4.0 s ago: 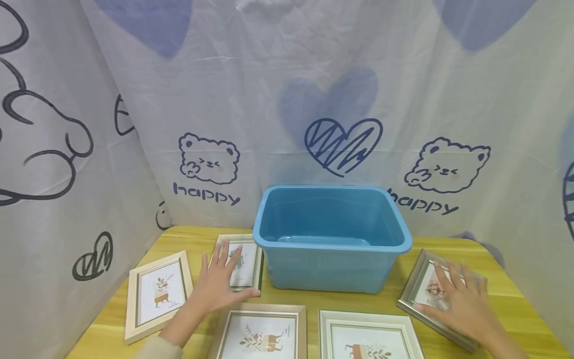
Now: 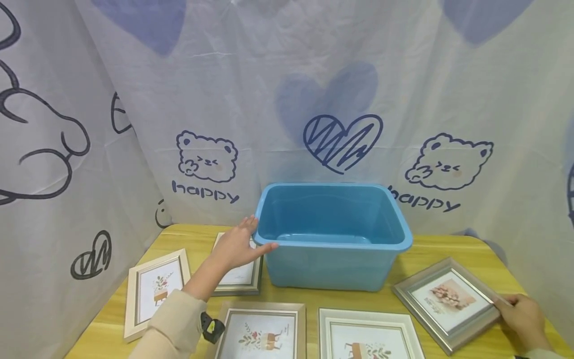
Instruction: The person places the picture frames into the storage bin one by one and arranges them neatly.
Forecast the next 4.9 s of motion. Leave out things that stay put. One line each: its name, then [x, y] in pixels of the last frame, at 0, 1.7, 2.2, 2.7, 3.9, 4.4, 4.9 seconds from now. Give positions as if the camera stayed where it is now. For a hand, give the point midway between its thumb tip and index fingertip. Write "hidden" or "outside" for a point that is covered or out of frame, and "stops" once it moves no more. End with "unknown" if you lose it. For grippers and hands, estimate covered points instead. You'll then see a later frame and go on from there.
silver-gray picture frame with pink flower photo: [450, 302] hidden hidden [457, 286] [457, 262] [453, 240] [449, 226]

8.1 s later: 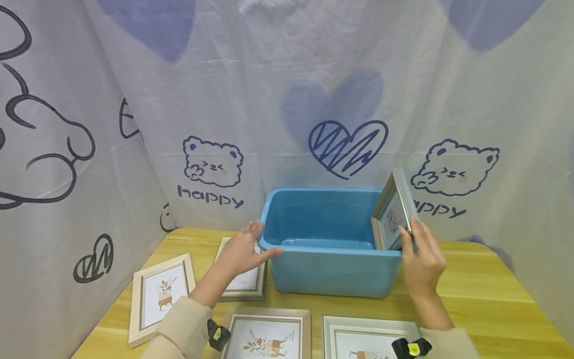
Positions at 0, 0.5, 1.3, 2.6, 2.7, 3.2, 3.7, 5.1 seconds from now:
silver-gray picture frame with pink flower photo: [392, 216] [390, 226] stops
right hand: [398, 220] [394, 223] [391, 226] [421, 245] [424, 250] [430, 278] [432, 302] [414, 325]

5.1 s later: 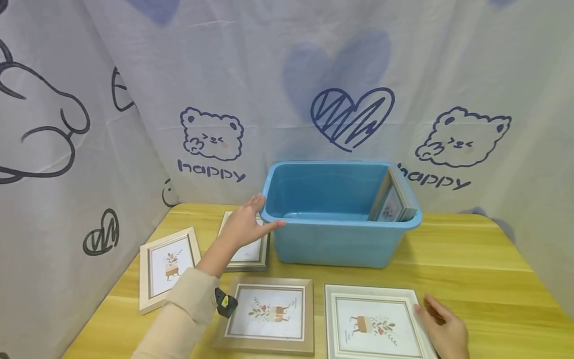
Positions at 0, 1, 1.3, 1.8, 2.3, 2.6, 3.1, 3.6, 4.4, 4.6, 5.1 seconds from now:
white picture frame with gold trim and deer print: [377, 327] [377, 327] [377, 327] [376, 314] [381, 305] [382, 304] [386, 294] [392, 291] [406, 273] [402, 262] [394, 246]
right hand: [412, 295] [408, 306] [409, 303] [406, 288] [412, 281] [412, 277] [409, 264] [407, 262] [416, 251] [419, 248] [416, 235]

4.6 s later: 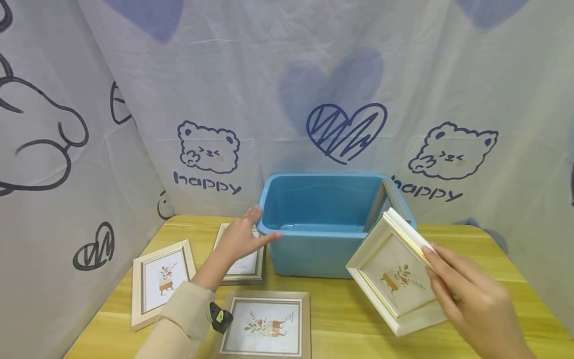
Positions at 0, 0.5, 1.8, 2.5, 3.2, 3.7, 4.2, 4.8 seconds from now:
white picture frame with gold trim and deer print: [402, 274] [394, 259] [394, 186] [380, 176] [373, 191] [367, 198] [364, 207] [367, 215]
right hand: [416, 259] [413, 246] [435, 177] [404, 166] [384, 186] [374, 190] [370, 195] [370, 203]

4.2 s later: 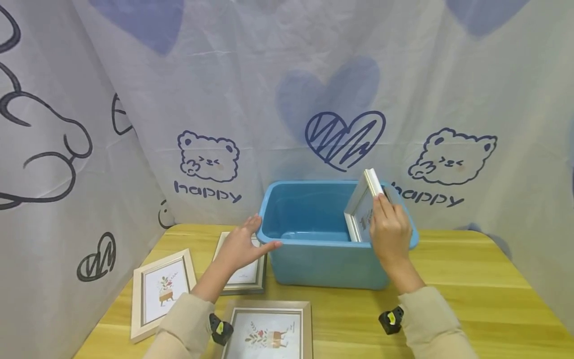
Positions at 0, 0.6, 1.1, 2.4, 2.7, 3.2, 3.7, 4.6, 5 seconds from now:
white picture frame with gold trim and deer print: [365, 212] [368, 220] [371, 221] [376, 218] stops
right hand: [370, 200] [370, 208] [373, 210] [386, 192] [392, 195] [399, 207] [398, 219] unknown

